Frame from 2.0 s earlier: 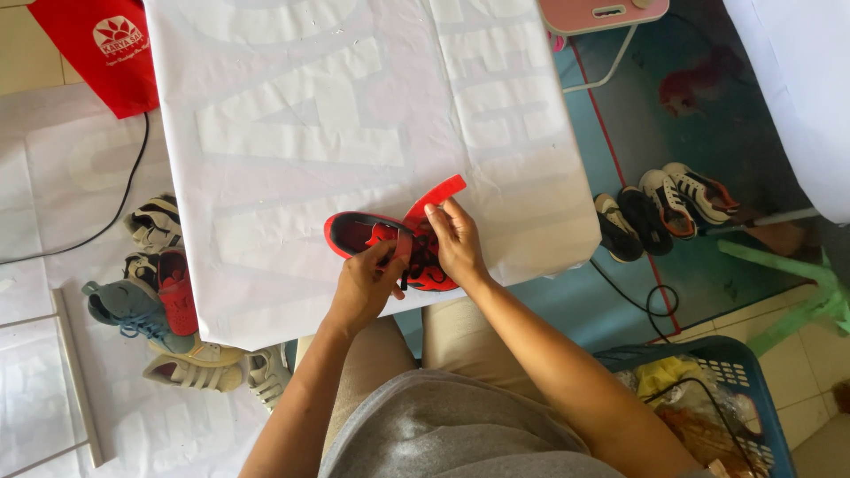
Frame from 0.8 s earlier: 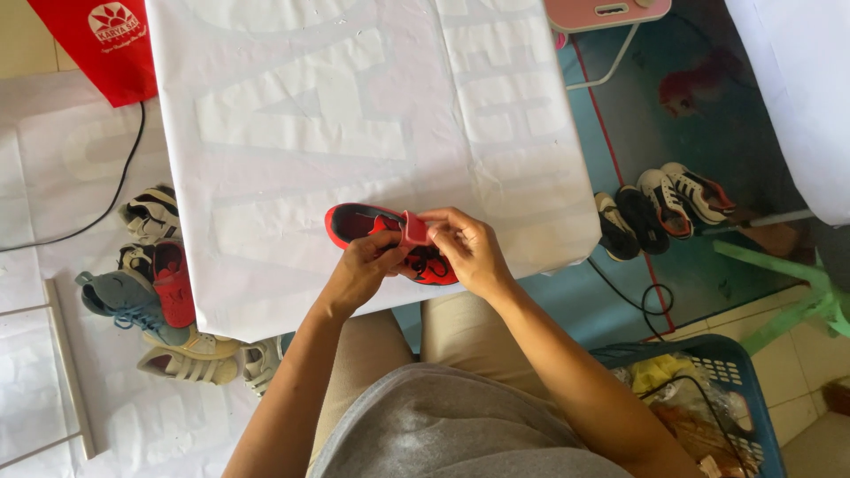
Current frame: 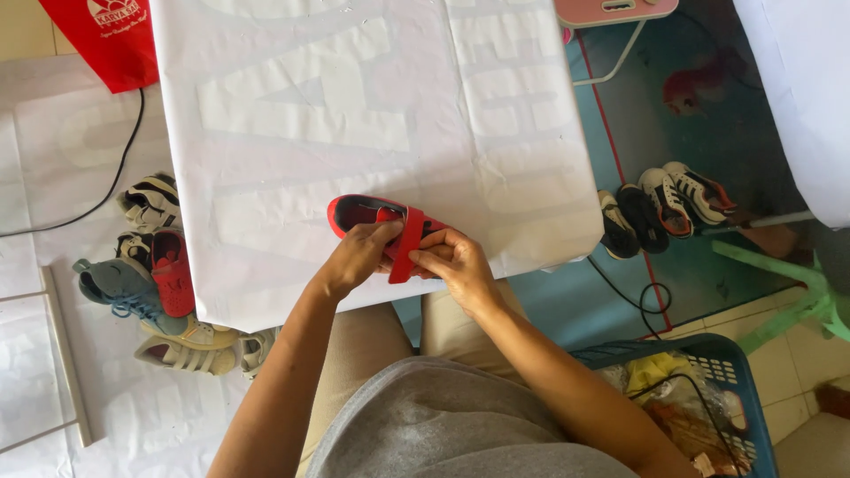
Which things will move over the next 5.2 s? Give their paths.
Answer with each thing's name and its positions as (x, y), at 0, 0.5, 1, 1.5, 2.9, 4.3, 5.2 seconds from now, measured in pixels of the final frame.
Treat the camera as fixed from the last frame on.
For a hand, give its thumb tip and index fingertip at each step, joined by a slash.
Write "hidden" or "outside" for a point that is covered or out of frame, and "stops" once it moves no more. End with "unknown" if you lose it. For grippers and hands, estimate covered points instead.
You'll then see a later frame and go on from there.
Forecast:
red velcro-strap shoe with black laces: (396, 234) (396, 233) (396, 232) (399, 231) (397, 237) (397, 260) (406, 269)
left hand: (401, 223)/(411, 237) (410, 230)/(416, 237) (388, 269)/(407, 228) (383, 258)/(393, 237) (376, 262)/(383, 247) (458, 331)/(427, 291) (381, 277)/(413, 239)
right hand: (413, 257)/(420, 245) (406, 256)/(410, 250) (404, 253)/(408, 251) (406, 254)/(409, 252) (407, 263)/(409, 261) (424, 280)/(413, 263) (413, 309)/(424, 249)

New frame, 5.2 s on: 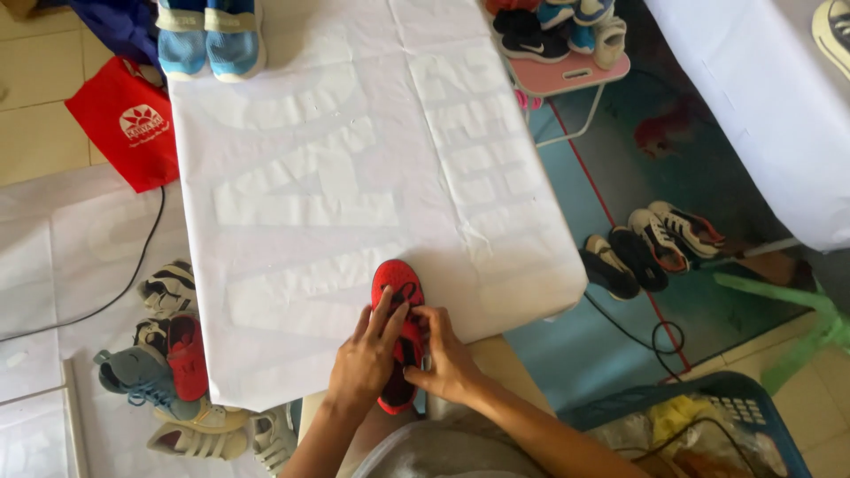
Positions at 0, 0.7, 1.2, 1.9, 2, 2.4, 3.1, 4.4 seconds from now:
red velcro-strap shoe with black laces: (400, 332) (474, 168) (477, 126) stops
left hand: (378, 342)/(404, 304) (503, 205)/(473, 151) (463, 267)/(452, 230) (446, 304)/(443, 276) (435, 318)/(435, 290) (411, 353)/(414, 326) (231, 425)/(234, 410) (200, 357)/(199, 353)
right hand: (409, 371)/(415, 313) (501, 203)/(504, 169) (498, 132)/(504, 124) (488, 269)/(484, 249) (488, 270)/(483, 249) (492, 269)/(486, 250) (273, 323)/(253, 306) (186, 320)/(178, 305)

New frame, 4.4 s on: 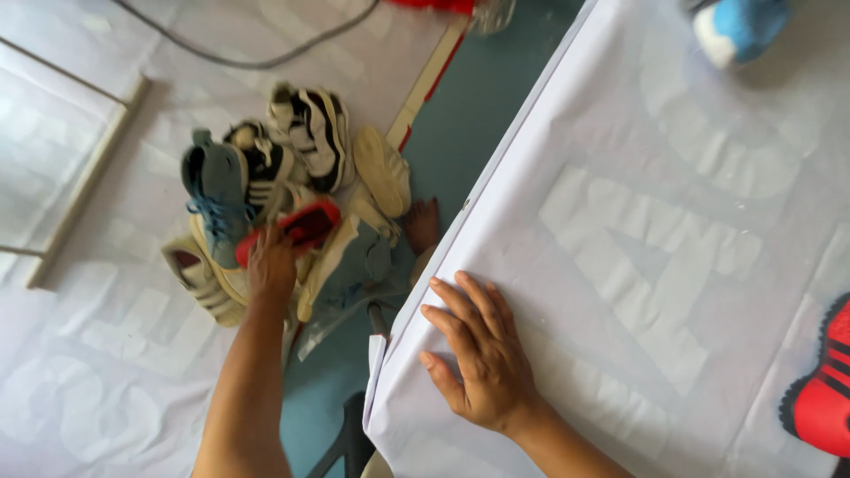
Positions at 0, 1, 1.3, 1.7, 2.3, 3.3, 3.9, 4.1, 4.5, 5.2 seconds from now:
red velcro-strap shoe: (292, 232) outside outside outside outside outside outside outside outside outside
left hand: (291, 250)/(291, 241) outside outside outside outside outside outside outside outside outside
right hand: (429, 354)/(426, 313) outside outside outside outside outside outside outside outside outside

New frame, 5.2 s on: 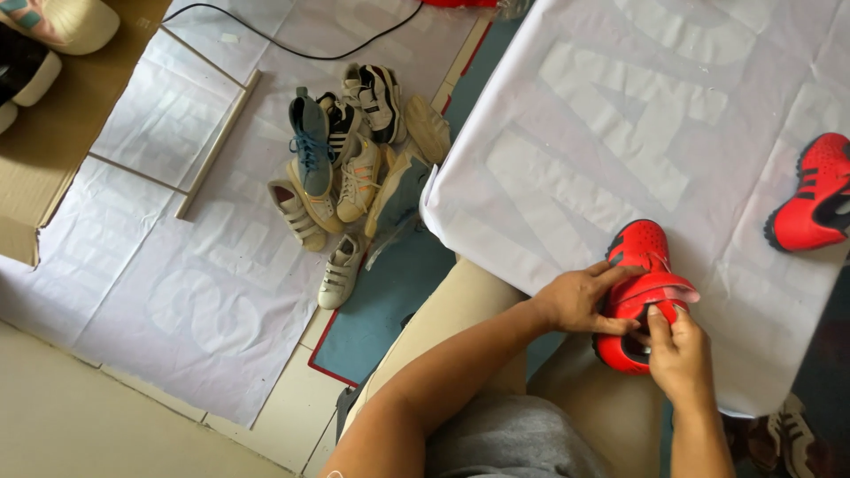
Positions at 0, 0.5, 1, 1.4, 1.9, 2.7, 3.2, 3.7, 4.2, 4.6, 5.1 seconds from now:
red velcro-strap shoe: (639, 292) (640, 290) (643, 294) (644, 286) (654, 290) (654, 292) (650, 289) (650, 290) (664, 296) stops
left hand: (630, 331)/(640, 269) (626, 327)/(620, 275) (628, 330)/(612, 287) (645, 326)/(692, 294) (636, 329)/(687, 307) (633, 330)/(668, 315) (633, 329)/(672, 305) (632, 320)/(665, 302) (645, 335)/(673, 306) (651, 322)/(669, 317) (633, 322)/(664, 315)
right hand: (654, 311)/(649, 323) (649, 306)/(659, 304) (664, 311)/(656, 315) (654, 311)/(649, 307) (646, 315)/(662, 295) (662, 331)/(682, 311) (662, 332)/(676, 309) (664, 333)/(679, 308) (662, 332)/(693, 304) (661, 334)/(691, 309) (668, 334)/(690, 309)

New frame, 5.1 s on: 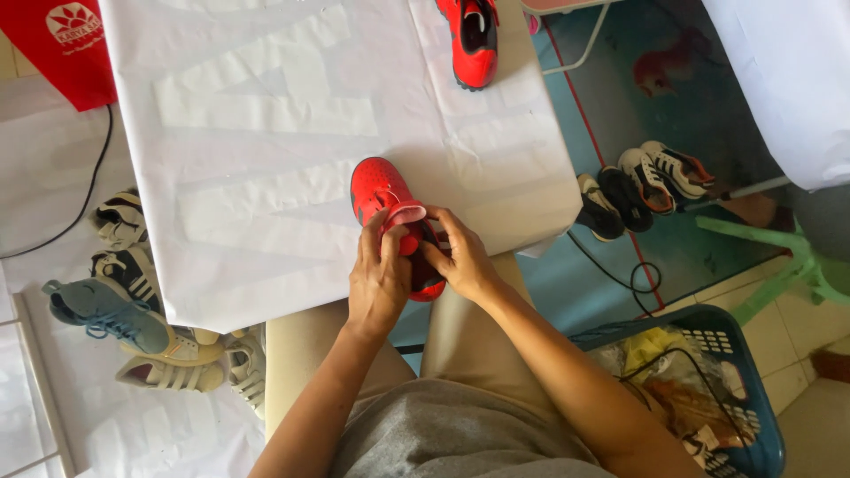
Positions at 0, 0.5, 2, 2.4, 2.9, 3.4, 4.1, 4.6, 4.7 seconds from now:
red velcro-strap shoe: (396, 223) (397, 223) (399, 225) (400, 225) (402, 225) (405, 226) (410, 224) stops
left hand: (395, 259)/(405, 235) (395, 259)/(400, 239) (402, 262)/(376, 228) (404, 261)/(377, 231) (405, 262)/(377, 236) (411, 257)/(382, 240) (353, 224)/(360, 231) (383, 259)/(386, 230) (378, 262)/(381, 237)

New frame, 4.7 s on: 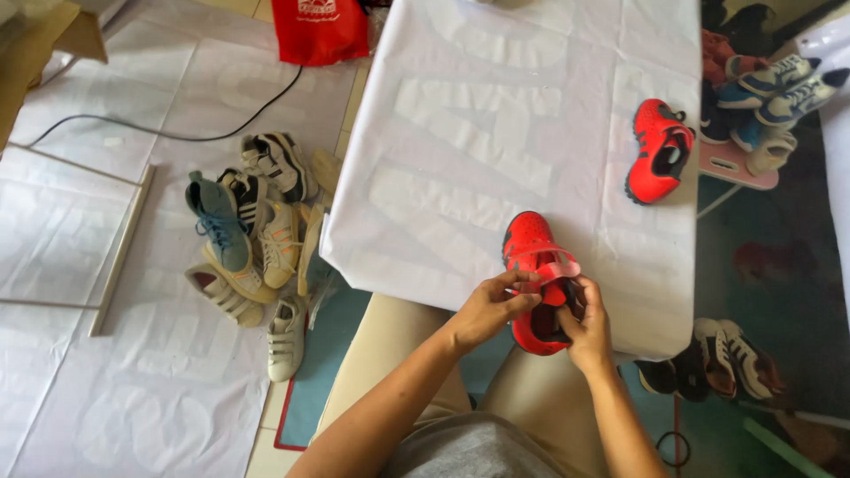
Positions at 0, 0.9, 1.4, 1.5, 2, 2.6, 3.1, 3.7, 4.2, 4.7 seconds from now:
red velcro-strap shoe: (535, 279) (559, 251) (559, 251) (559, 251) hidden hidden hidden hidden hidden hidden
light blue high-top sneaker: (315, 250) (315, 250) (315, 250) (315, 250) (314, 236) (236, 243) (305, 246) stops
left hand: (544, 299)/(547, 280) (240, 247)/(255, 250) (321, 253)/(326, 254) (325, 255)/(330, 260) (306, 245)/(318, 258) (258, 247)/(252, 262) (335, 247)/(338, 233) (267, 264)/(238, 256) (228, 227)/(212, 206) (226, 210)/(211, 207)
right hand: (561, 308)/(568, 278) (419, 194)/(416, 142) (390, 202)/(396, 118) (396, 204)/(402, 118) (414, 208)/(414, 120) (411, 210)/(411, 122) (412, 208)/(410, 124) (417, 207)/(406, 124) (422, 210)/(409, 126) (423, 211)/(413, 126)

